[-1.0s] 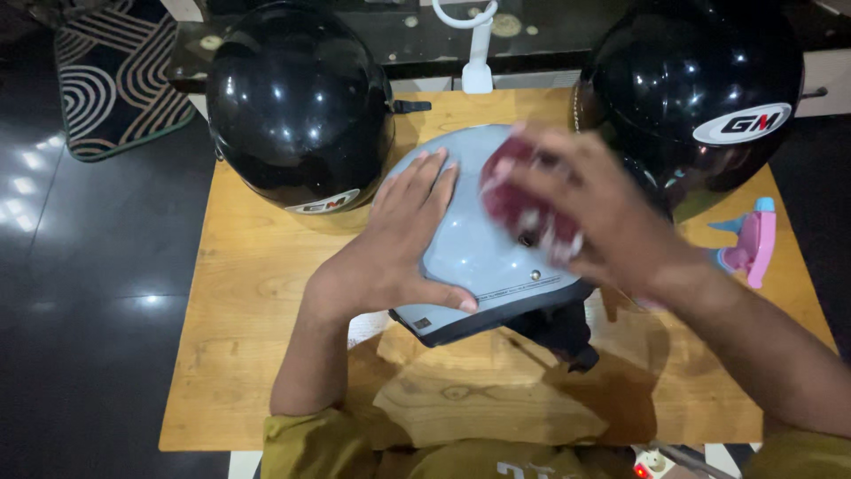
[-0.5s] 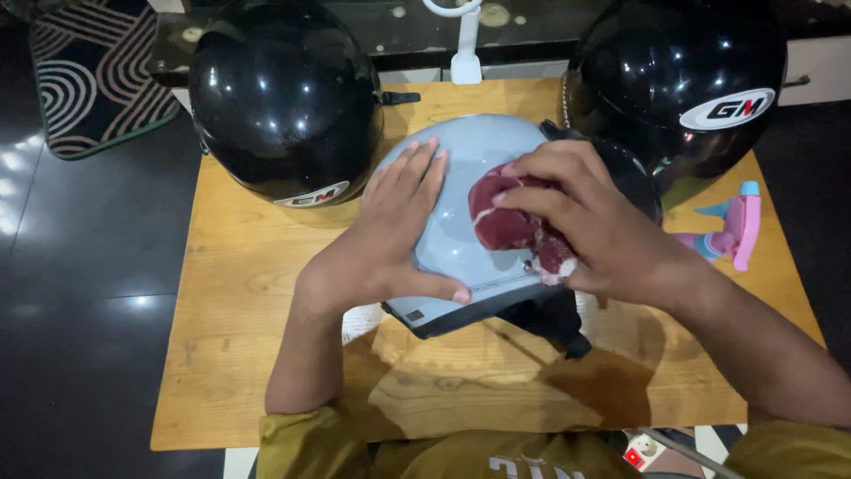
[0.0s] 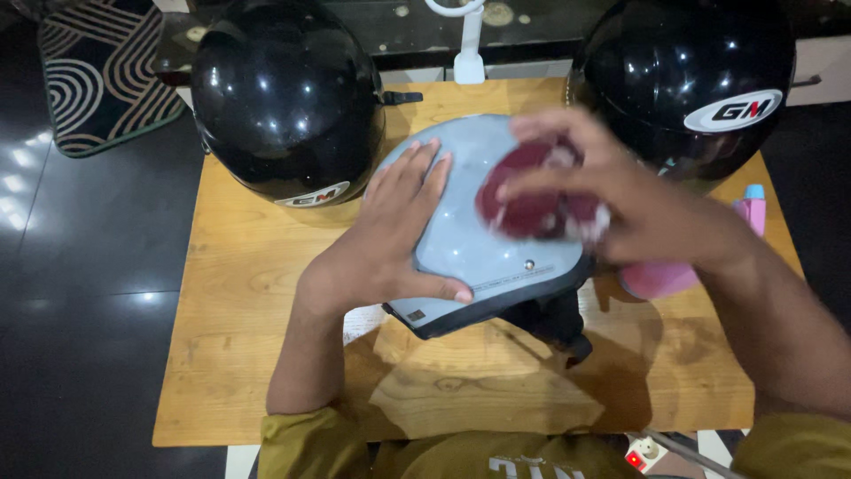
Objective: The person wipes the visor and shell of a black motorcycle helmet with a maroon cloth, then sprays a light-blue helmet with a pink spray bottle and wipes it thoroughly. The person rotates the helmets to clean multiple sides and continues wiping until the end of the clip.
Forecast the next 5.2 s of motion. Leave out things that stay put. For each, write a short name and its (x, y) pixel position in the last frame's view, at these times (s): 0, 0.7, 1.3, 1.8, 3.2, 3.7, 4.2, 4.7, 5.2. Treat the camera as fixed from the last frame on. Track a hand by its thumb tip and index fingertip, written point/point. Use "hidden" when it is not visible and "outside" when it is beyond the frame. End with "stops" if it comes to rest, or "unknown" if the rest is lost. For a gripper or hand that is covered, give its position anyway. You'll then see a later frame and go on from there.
maroon cloth: (535, 194) (529, 185) (505, 182) (518, 168) (496, 250) (540, 220) (528, 169) (521, 172) (484, 207)
left hand: (467, 303)/(439, 158) (467, 300)/(446, 156) (470, 298)/(446, 157) (467, 298)/(446, 154) (467, 304)/(454, 160) (464, 306)/(456, 163) (471, 283)/(436, 151) (474, 299)/(450, 161) (453, 317)/(434, 147)
right hand: (552, 258)/(504, 200) (521, 266)/(506, 191) (494, 236)/(481, 156) (516, 228)/(501, 178) (503, 297)/(475, 237) (543, 267)/(516, 207) (515, 225)/(504, 130) (515, 227)/(499, 146) (502, 262)/(465, 193)

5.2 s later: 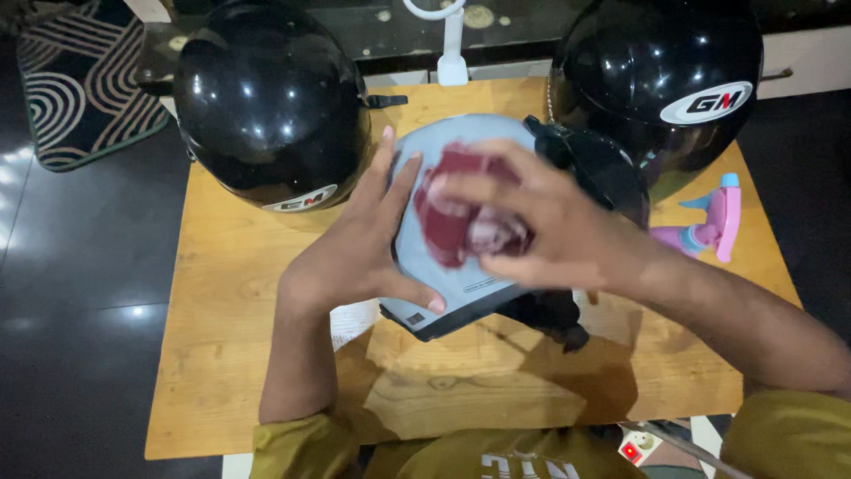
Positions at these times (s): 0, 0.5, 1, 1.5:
maroon cloth: (468, 208) (432, 226) (441, 237) (478, 246)
left hand: (443, 318)/(417, 150) (438, 311)/(393, 152) (438, 312)/(394, 157) (437, 314)/(392, 160)
right hand: (490, 261)/(447, 194) (454, 270)/(398, 232) (461, 276)/(413, 252) (489, 288)/(456, 255)

